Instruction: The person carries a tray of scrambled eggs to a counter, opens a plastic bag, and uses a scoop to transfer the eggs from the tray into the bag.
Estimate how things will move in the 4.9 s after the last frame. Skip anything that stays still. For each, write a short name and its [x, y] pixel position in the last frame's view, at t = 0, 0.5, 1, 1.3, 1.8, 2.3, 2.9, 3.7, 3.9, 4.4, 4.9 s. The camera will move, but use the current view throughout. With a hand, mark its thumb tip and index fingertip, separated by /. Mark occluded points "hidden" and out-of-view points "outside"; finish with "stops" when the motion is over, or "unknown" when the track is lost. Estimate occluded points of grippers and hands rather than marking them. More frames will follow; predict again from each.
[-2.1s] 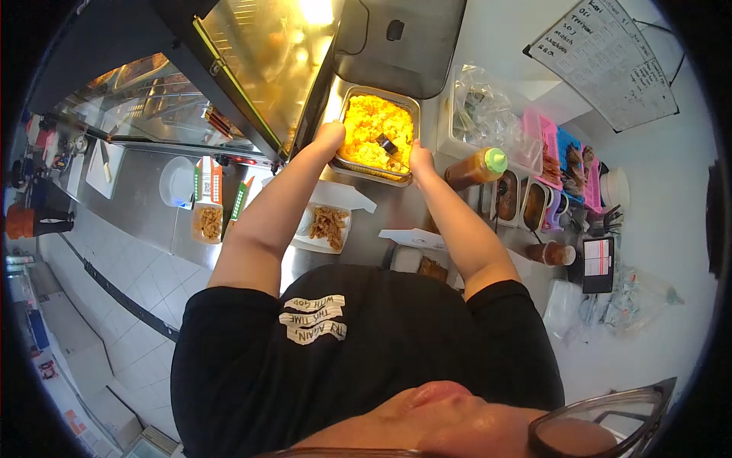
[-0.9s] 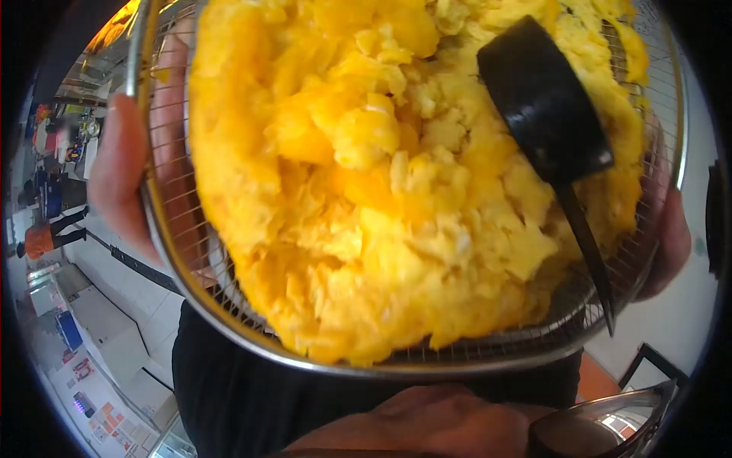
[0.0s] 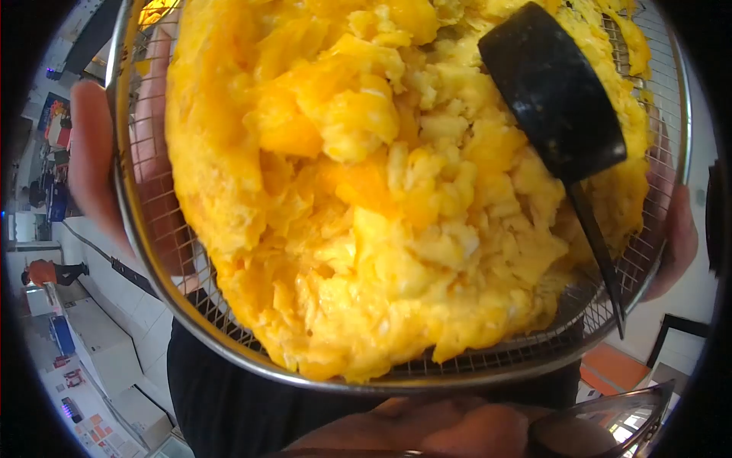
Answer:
metal tray of scrambled eggs: [400, 155] [486, 223] [429, 256] [409, 246] [252, 184] [313, 197] [321, 198] [226, 187] [188, 181] [155, 138] [159, 123]
black measuring scoop: [557, 109] [585, 203] [616, 197] [616, 156] [279, 191] [333, 215] [338, 215] [246, 191] [204, 181] [163, 139] [162, 127]
left hand: [152, 124]/[204, 72] [241, 180]/[324, 126] [189, 253]/[244, 186] [179, 274]/[225, 199] [181, 226]/[211, 192] [277, 216]/[287, 207] [283, 198]/[294, 196] [203, 218]/[199, 198] [167, 208]/[169, 193] [127, 154]/[139, 150] [140, 156]/[145, 155]
right hand: [654, 176]/[604, 96] [657, 249]/[627, 181] [648, 247]/[612, 196] [637, 234]/[595, 182] [325, 192]/[312, 160] [356, 223]/[343, 195] [356, 219]/[351, 204] [262, 189]/[248, 174] [219, 176]/[209, 167] [171, 132]/[172, 129] [273, 161]/[270, 161]

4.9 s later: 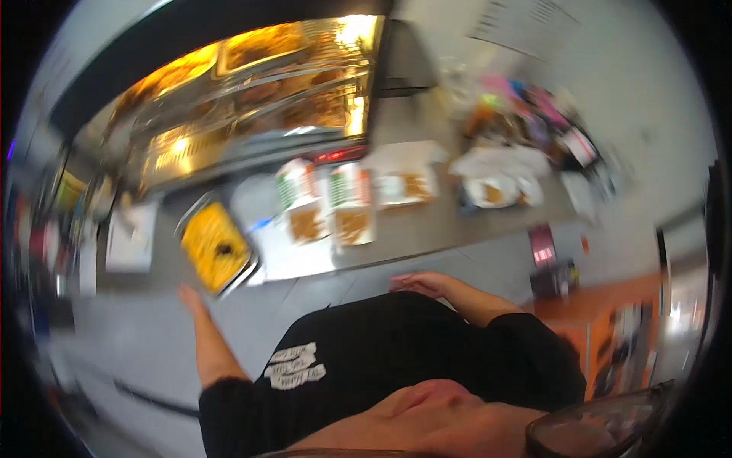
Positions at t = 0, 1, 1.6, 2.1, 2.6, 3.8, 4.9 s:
clear plastic bag: hidden [602, 197] [583, 191] [588, 191] [616, 181] [597, 215] [474, 414]
left hand: [191, 283]/[194, 281] [556, 219]/[554, 217] [570, 187]/[567, 182] [579, 207]/[572, 202] [594, 195]/[588, 189] [584, 232]/[583, 232] [452, 429]/[457, 427]
right hand: [405, 280]/[392, 280] [588, 230]/[585, 226] [581, 204]/[581, 202] [588, 196]/[586, 197] [615, 161]/[613, 164] [584, 186]/[583, 193] [439, 379]/[438, 368]

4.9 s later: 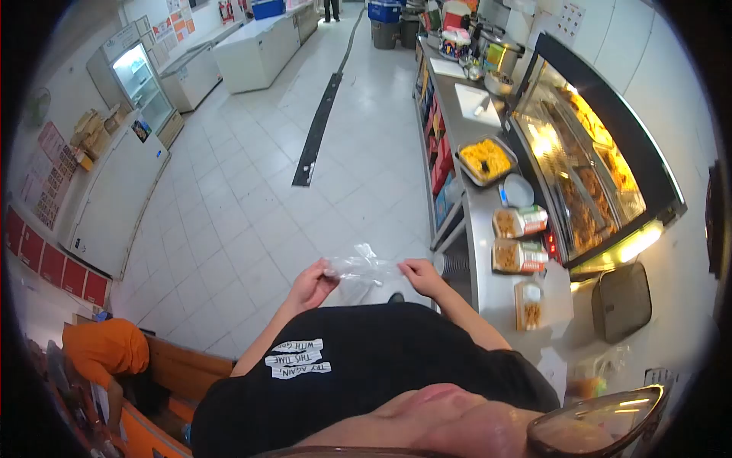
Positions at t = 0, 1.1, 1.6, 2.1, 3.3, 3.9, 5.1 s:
clear plastic bag: [364, 270] [380, 114] [361, 126] [388, 133] [488, 191] [471, 149] [458, 185]
left hand: [329, 264]/[329, 269] [370, 111]/[367, 107] [371, 122]/[378, 118] [380, 116]/[384, 120] [486, 175]/[489, 181] [499, 160]/[501, 163] [428, 162]/[430, 172]
right hand: [397, 269]/[404, 275] [404, 133]/[408, 144] [377, 151]/[379, 157] [417, 170]/[416, 184] [490, 220]/[481, 233] [483, 172]/[492, 184] [434, 242]/[435, 257]

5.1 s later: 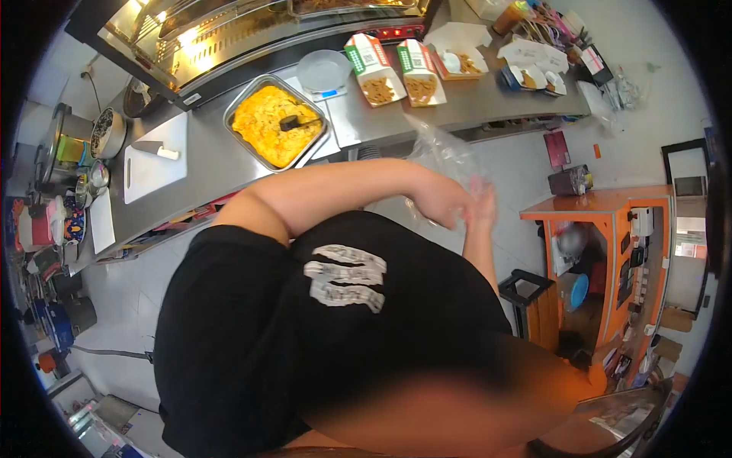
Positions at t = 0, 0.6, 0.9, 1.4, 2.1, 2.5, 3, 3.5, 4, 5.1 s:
clear plastic bag: [446, 166] [441, 132] [409, 119] [355, 181] [192, 124] [155, 132] [198, 124] [195, 152] [195, 171] [194, 145]
left hand: [452, 220]/[461, 212] [439, 242]/[446, 232] [396, 139]/[376, 119] [328, 208]/[301, 197] [120, 118]/[128, 100] [137, 99]/[125, 92] [167, 150]/[161, 130] [146, 158]/[155, 150] [140, 174]/[144, 168] [201, 159]/[205, 156]
right hand: [486, 184]/[484, 178] [474, 102]/[485, 89] [455, 100]/[473, 87] [383, 162]/[408, 138] [210, 176]/[200, 173] [210, 144]/[210, 119] [202, 126]/[203, 129] [225, 106]/[229, 108] [219, 146]/[224, 148] [303, 120]/[306, 118]

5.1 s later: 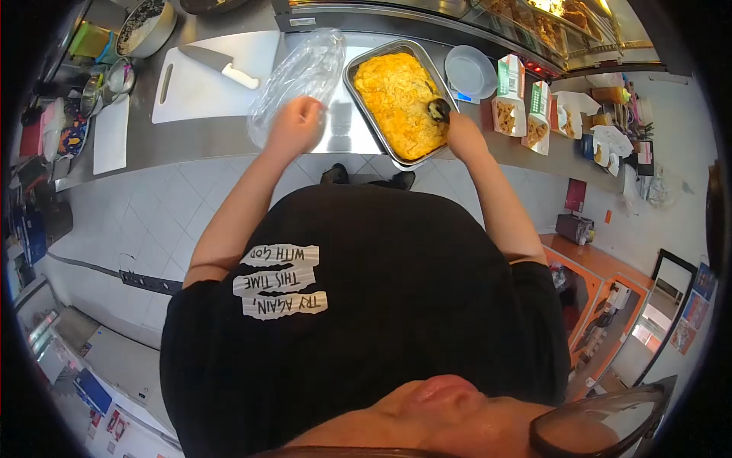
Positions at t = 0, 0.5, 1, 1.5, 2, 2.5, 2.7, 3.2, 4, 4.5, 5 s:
black measuring scoop: [439, 110] [423, 128] [419, 123] [436, 104] [429, 100] [301, 86] [298, 92] [398, 60] [387, 85] [409, 94] [384, 58]
clear plastic bag: [297, 86] [295, 91] [295, 91] [301, 88] [298, 97] [302, 95] [302, 97] stops
left hand: [324, 119]/[322, 112] [387, 143]/[382, 157] [388, 144]/[384, 157] [279, 107]/[276, 98] [290, 144]/[251, 112] [303, 138]/[259, 109] [302, 136]/[260, 111] [359, 136]/[360, 131] [382, 127]/[385, 126] [377, 126]/[372, 130] [294, 143]/[278, 125]
right hand: [451, 124]/[451, 122] [424, 145]/[425, 144] [421, 128]/[413, 128] [444, 120]/[438, 119] [439, 116]/[433, 116] [329, 102]/[321, 92] [325, 109]/[315, 95] [411, 79]/[409, 74] [407, 94]/[405, 92] [410, 91]/[410, 99] [393, 62]/[394, 71]

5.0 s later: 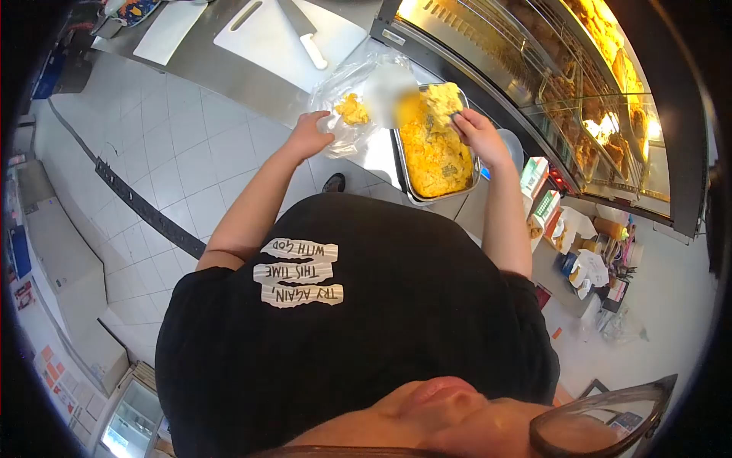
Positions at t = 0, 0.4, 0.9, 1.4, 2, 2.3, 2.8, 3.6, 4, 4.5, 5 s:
black measuring scoop: [446, 109] [361, 89] [443, 106] [414, 108] [438, 122] [410, 101] [406, 106] [434, 124] [440, 147] [452, 137] [389, 96]
left hand: [331, 136]/[325, 113] [336, 136]/[322, 103] [386, 160]/[384, 160] [414, 167]/[400, 173] [412, 166]/[400, 171] [412, 167]/[403, 179] [410, 166]/[407, 183] [405, 147]/[394, 116] [406, 149]/[399, 117] [398, 145]/[399, 122] [331, 131]/[323, 101]
right hand: [453, 117]/[449, 124] [377, 115]/[375, 98] [443, 121]/[441, 116] [423, 130]/[424, 130] [456, 134]/[455, 134] [431, 116]/[432, 113] [425, 122]/[426, 119] [451, 138]/[449, 138] [443, 143]/[444, 152] [462, 145]/[459, 149] [403, 110]/[404, 113]

